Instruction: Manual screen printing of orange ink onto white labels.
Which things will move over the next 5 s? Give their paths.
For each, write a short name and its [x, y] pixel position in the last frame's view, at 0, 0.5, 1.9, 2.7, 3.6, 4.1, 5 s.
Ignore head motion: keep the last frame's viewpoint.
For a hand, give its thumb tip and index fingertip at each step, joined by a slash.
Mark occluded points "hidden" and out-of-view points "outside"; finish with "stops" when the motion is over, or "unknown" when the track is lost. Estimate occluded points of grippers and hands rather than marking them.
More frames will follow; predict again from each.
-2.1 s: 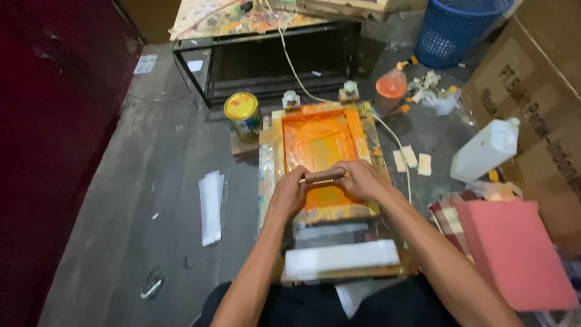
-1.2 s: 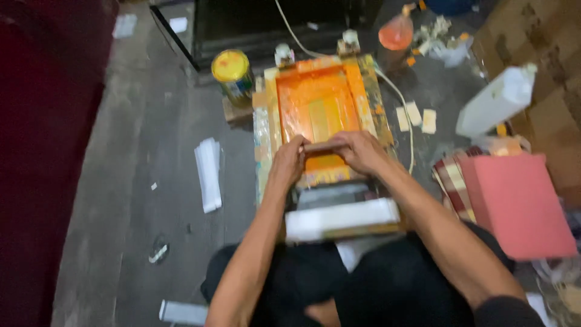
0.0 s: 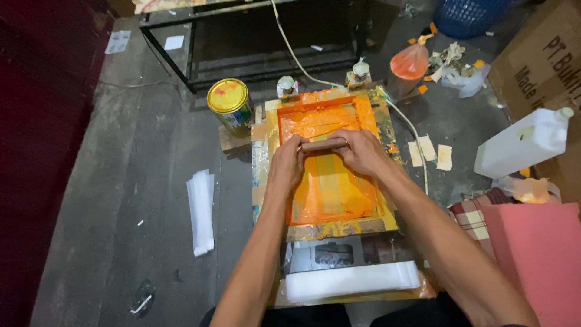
wooden squeegee: [323, 145] [324, 198] [321, 149] [328, 216] [322, 147] [322, 191] [323, 174]
left hand: [300, 152]/[307, 144] [300, 203]/[307, 196] [301, 152]/[306, 145] [303, 223]/[308, 216] [297, 152]/[306, 143] [298, 194]/[305, 188] [299, 182]/[305, 171]
right hand: [340, 148]/[328, 143] [344, 202]/[331, 196] [333, 151]/[326, 145] [348, 224]/[342, 225] [340, 147]/[325, 141] [338, 193]/[327, 190] [342, 179]/[331, 169]

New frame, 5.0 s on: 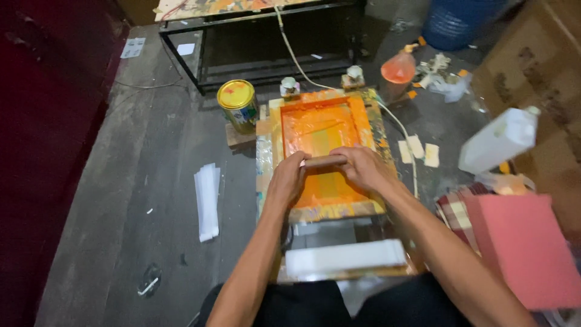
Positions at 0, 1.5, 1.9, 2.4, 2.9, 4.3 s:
wooden squeegee: [324, 163] [325, 194] [320, 144] [322, 162] [325, 201] [320, 182]
left hand: [302, 170]/[308, 159] [300, 201]/[307, 195] [299, 147]/[306, 138] [301, 165]/[307, 159] [302, 208]/[308, 202] [299, 185]/[305, 181]
right hand: [342, 167]/[332, 158] [339, 200]/[345, 204] [335, 143]/[324, 139] [339, 163]/[328, 157] [342, 210]/[338, 209] [338, 183]/[327, 179]

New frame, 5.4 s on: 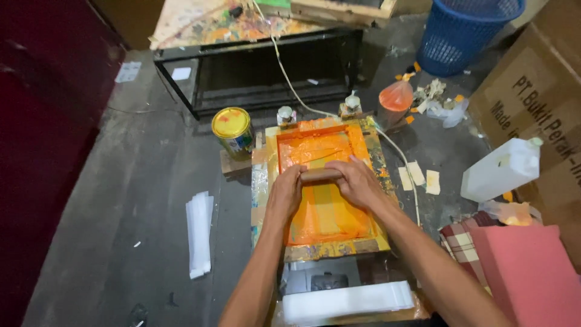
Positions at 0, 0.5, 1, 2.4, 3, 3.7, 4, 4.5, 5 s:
wooden squeegee: [320, 175] [323, 213] [329, 278] [327, 258] [325, 233] [319, 193] [328, 249] [338, 264] [320, 187]
left hand: [299, 178]/[307, 172] [299, 210]/[306, 204] [301, 258]/[306, 251] [300, 245]/[306, 236] [301, 229]/[306, 224] [301, 192]/[307, 183] [304, 238]/[309, 232] [308, 248]/[312, 239] [297, 188]/[304, 178]
right hand: [339, 178]/[326, 169] [339, 207]/[326, 201] [345, 265]/[343, 269] [343, 246]/[341, 243] [346, 225]/[337, 221] [340, 191]/[326, 183] [345, 234]/[334, 229] [352, 253]/[351, 254] [339, 183]/[325, 172]

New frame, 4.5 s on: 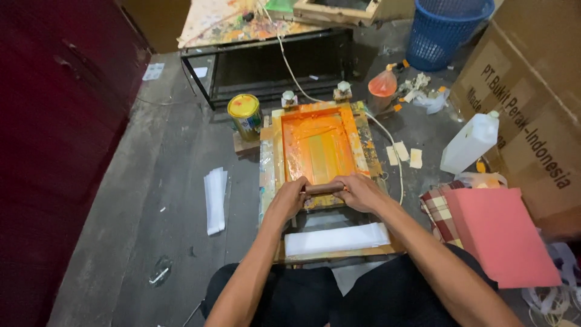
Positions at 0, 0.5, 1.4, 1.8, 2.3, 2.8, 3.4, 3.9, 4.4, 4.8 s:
wooden squeegee: [324, 189] [313, 137] [321, 187] [330, 184] [355, 158] [355, 166] [354, 170] [357, 111] stops
wooden printing screen with orange ink: [320, 151] [320, 151] [320, 151] [320, 151] [320, 151] [320, 151] [320, 151] [316, 154] [316, 149] [316, 136]
left hand: [304, 196]/[308, 189] [296, 147]/[302, 139] [301, 194]/[305, 188] [309, 193]/[299, 174] [291, 182]/[287, 171] [290, 185]/[285, 173] [292, 190]/[279, 177] [300, 208]/[277, 180] [298, 203]/[270, 176] [273, 191]/[259, 176]
right hand: [338, 194]/[338, 195] [331, 148]/[320, 138] [337, 190]/[331, 189] [340, 189]/[330, 180] [355, 163]/[358, 177] [355, 173]/[366, 182] [357, 176]/[370, 173] [346, 205]/[369, 163] [350, 199]/[375, 159] [353, 170]/[389, 138]

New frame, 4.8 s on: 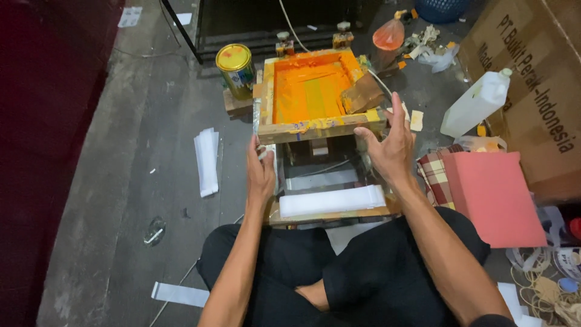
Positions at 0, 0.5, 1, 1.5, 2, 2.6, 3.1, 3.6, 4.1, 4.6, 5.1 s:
wooden printing screen with orange ink: [315, 93] [314, 78] [313, 75] [312, 74] [310, 75] [316, 98] [315, 112] [308, 107] stops
single white label strip: [319, 145] [319, 145] [319, 145] [321, 132] [323, 135] [336, 174] [323, 142] [198, 113] [172, 143] hidden hidden
left hand: [270, 152]/[255, 136] [308, 162]/[309, 155] [316, 165]/[316, 157] [318, 167]/[315, 162] [325, 168]/[320, 167] [306, 156]/[311, 136] [295, 133]/[300, 126] [235, 153]/[236, 143] [204, 183]/[204, 178] [193, 158]/[188, 157] [197, 162]/[193, 158]
right hand: [355, 129]/[396, 93] [353, 99]/[400, 69] [354, 92]/[390, 82] [354, 87]/[388, 80] [352, 87]/[387, 80] [354, 139]/[388, 107] [354, 167]/[372, 127] [244, 116]/[251, 115] [221, 156]/[220, 157] [214, 155]/[216, 151] [218, 157]/[217, 154]

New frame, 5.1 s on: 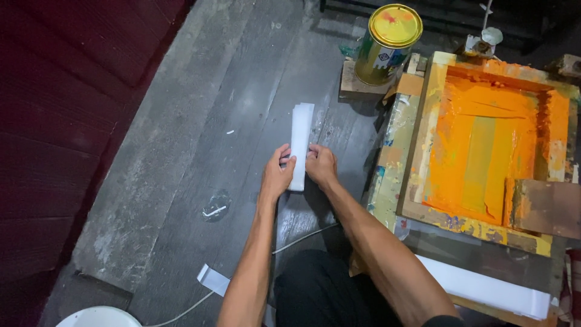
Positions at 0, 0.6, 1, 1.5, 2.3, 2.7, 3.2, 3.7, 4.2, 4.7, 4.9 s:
small pile of white label strips: [300, 147] [303, 146] [307, 159] stops
thick stack of white label strips: [479, 286] [479, 286] [479, 286] [450, 282] [446, 276] [446, 277] [447, 278] [454, 281] [459, 282] stops
left hand: [294, 158]/[287, 147] [300, 196]/[294, 165] [388, 224]/[392, 204] [439, 298]/[446, 272] [439, 291]/[448, 269] [442, 296]/[451, 270] [445, 297]/[455, 274] [427, 295]/[430, 260] [426, 293]/[423, 252] [432, 290]/[433, 266] [431, 287]/[424, 274]
right hand: [312, 154]/[310, 147] [317, 157]/[315, 153] [409, 194]/[404, 181] [480, 310]/[479, 274] [466, 305]/[470, 278] [472, 306]/[471, 275] [476, 308]/[477, 279] [507, 318]/[507, 283] [521, 320]/[524, 292] [522, 306]/[519, 285] [516, 305]/[515, 301]

